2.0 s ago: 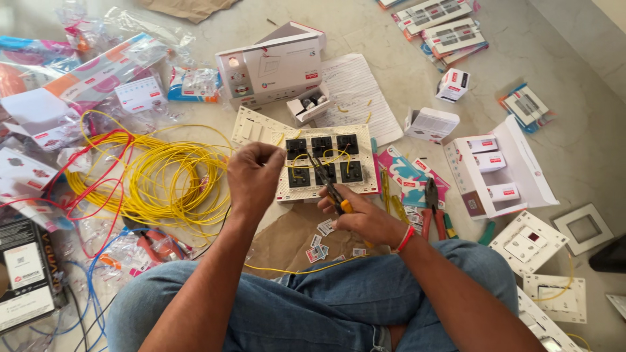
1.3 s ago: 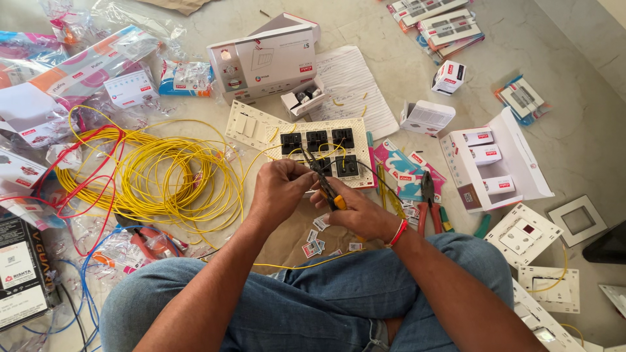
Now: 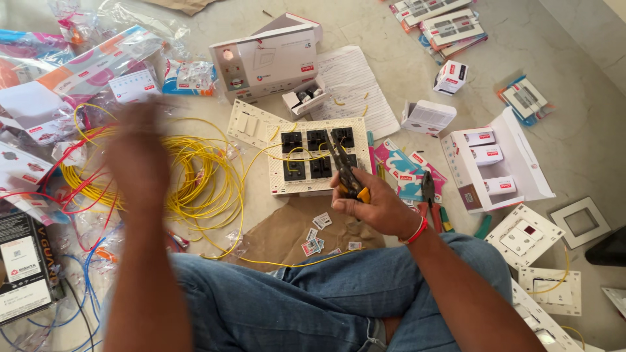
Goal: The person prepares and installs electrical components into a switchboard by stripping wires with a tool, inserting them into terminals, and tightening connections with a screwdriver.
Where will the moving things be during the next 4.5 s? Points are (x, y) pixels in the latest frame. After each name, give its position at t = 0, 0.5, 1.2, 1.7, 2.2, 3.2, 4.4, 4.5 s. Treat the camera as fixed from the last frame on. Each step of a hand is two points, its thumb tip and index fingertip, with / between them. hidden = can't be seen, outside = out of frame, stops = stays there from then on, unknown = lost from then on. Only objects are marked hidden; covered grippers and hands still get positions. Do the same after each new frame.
wire stripper with black and yellow handles: (351, 182) (341, 179) (331, 184) (331, 184) (332, 184) (336, 184) (327, 187) (328, 188)
short black wire piece: hidden hidden (296, 154) (294, 154) (292, 154) (298, 159) (256, 146) (256, 142)
left hand: (149, 137)/(156, 119) (227, 136)/(232, 123) (299, 154)/(293, 138) (301, 155)/(299, 150) (300, 156)/(299, 152) (318, 165)/(287, 176) (256, 144)/(243, 129) (257, 139)/(231, 120)
right hand: (333, 205)/(331, 187) (328, 203)/(326, 186) (321, 206)/(318, 190) (320, 207)/(318, 190) (322, 205)/(328, 194) (328, 209)/(328, 198) (317, 210)/(318, 202) (318, 210)/(321, 203)

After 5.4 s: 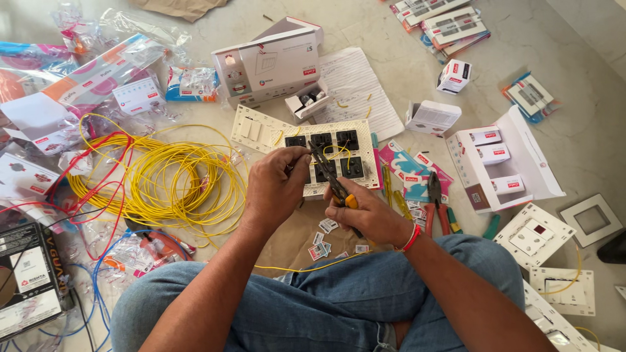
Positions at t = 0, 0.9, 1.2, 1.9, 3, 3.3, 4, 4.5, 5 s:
wire stripper with black and yellow handles: (337, 189) (340, 190) (351, 183) (425, 171) stops
short black wire piece: (292, 165) (301, 166) (306, 162) (315, 153) (322, 178) (328, 172) (326, 175) stops
left hand: (306, 158)/(306, 151) (322, 176)/(294, 183) (325, 169)/(290, 179) (306, 160)/(306, 157) (319, 179)/(307, 175) (321, 180)/(323, 173) (320, 174)/(312, 177) (325, 183)/(319, 183) (324, 183)/(317, 183)
right hand: (327, 212)/(326, 202) (333, 217)/(334, 205) (342, 208)/(339, 197) (407, 182)/(435, 162) (330, 175)/(336, 175) (334, 174)/(337, 172) (333, 174)/(338, 174) (336, 175)/(339, 172) (341, 178)/(336, 177)

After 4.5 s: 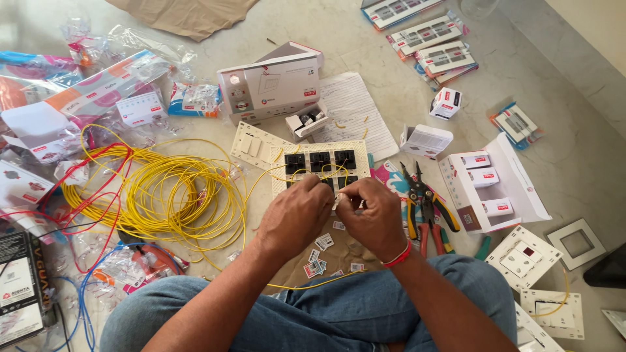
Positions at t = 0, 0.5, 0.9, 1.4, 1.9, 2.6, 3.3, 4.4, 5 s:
yellow tester screwdriver: (407, 215) (407, 215) (407, 215) (407, 215) (407, 215) (407, 215) hidden (378, 214) (260, 224)
short black wire piece: (336, 197) (332, 198) (337, 196) (338, 198) (346, 177) (350, 174) (338, 239) (298, 226) (297, 229)
left hand: (330, 202)/(325, 202) (330, 202)/(323, 201) (337, 202)/(331, 199) (337, 201)/(335, 197) (314, 181)/(310, 180) (297, 179)/(269, 142) (332, 258)/(338, 251) (305, 220)/(304, 219) (307, 221)/(306, 219)
right hand: (341, 195)/(344, 192) (345, 198)/(340, 196) (348, 188)/(346, 193) (347, 197)/(348, 194) (380, 178)/(379, 179) (386, 183)/(384, 185) (344, 238)/(349, 237) (388, 214)/(398, 209) (317, 189)/(324, 172)

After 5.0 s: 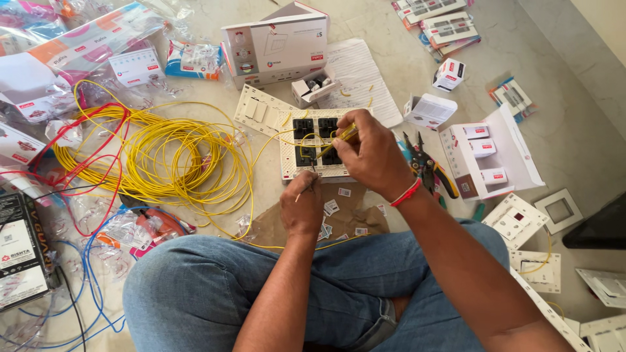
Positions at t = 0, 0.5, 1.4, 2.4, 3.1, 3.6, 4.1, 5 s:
yellow tester screwdriver: (341, 138) (326, 149) (307, 142) (304, 145) (315, 143) (320, 146) (325, 149) (329, 154)
short black wire piece: (307, 186) (307, 188) (313, 189) (310, 190) (311, 188) (312, 189) (322, 199) hidden
right hand: (337, 140)/(345, 123) (324, 152)/(319, 140) (318, 149)/(319, 140) (310, 151)/(305, 138) (312, 154)/(316, 131) (313, 157)/(316, 132) (321, 154)/(315, 131) (324, 155)/(324, 138)

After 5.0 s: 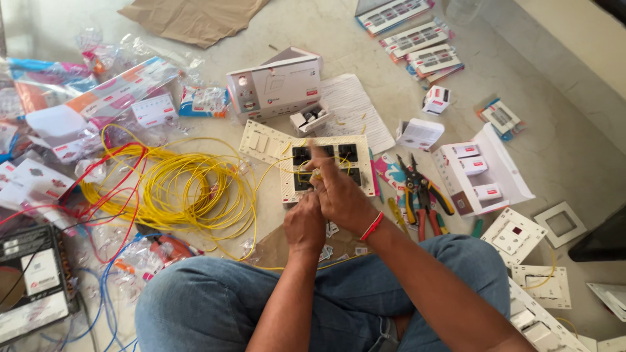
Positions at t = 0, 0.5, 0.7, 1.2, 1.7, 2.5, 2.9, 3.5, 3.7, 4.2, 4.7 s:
yellow tester screwdriver: (317, 176) (370, 143) (349, 166) (362, 182) (374, 157) (362, 171) (363, 174) (361, 177) (361, 176) (380, 165) (375, 164)
left hand: (315, 202)/(315, 195) (314, 205)/(317, 201) (323, 208)/(321, 196) (347, 190)/(349, 166) (311, 171)/(312, 168) (319, 164)/(319, 166) (327, 172)/(330, 171) (325, 170)/(325, 167) (330, 171)/(327, 172) (339, 172)/(332, 172) (338, 169)/(336, 166)
right hand: (314, 177)/(312, 162) (349, 149)/(350, 134) (349, 165)/(344, 158) (359, 182)/(354, 174) (361, 155)/(365, 147) (341, 164)/(349, 164) (342, 165)/(351, 166) (346, 168)/(345, 161) (347, 166)/(347, 161) (354, 168)/(349, 167) (349, 163)/(349, 164)

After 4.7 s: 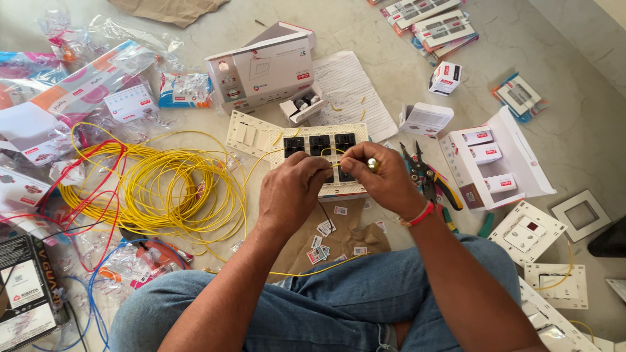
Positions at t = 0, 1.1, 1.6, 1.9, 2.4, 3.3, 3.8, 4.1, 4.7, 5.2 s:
yellow tester screwdriver: (373, 164) (357, 163) (350, 158) (357, 152) (393, 152) (357, 165) (348, 166) hidden hidden hidden
left hand: (329, 172)/(327, 168) (332, 182)/(327, 183) (331, 192)/(324, 191) (326, 182)/(324, 180) (335, 169)/(329, 168) (333, 173)/(332, 172) (334, 176)/(333, 174) (334, 175)/(335, 174) (341, 173)/(338, 171) (340, 173)/(337, 172)
right hand: (342, 164)/(343, 163) (350, 164)/(352, 160) (339, 163)/(349, 159) (347, 160)/(352, 154) (382, 149)/(400, 129) (352, 168)/(369, 158) (362, 165)/(362, 158) (362, 169)/(358, 155) (363, 166)/(358, 152) (350, 165)/(350, 143)

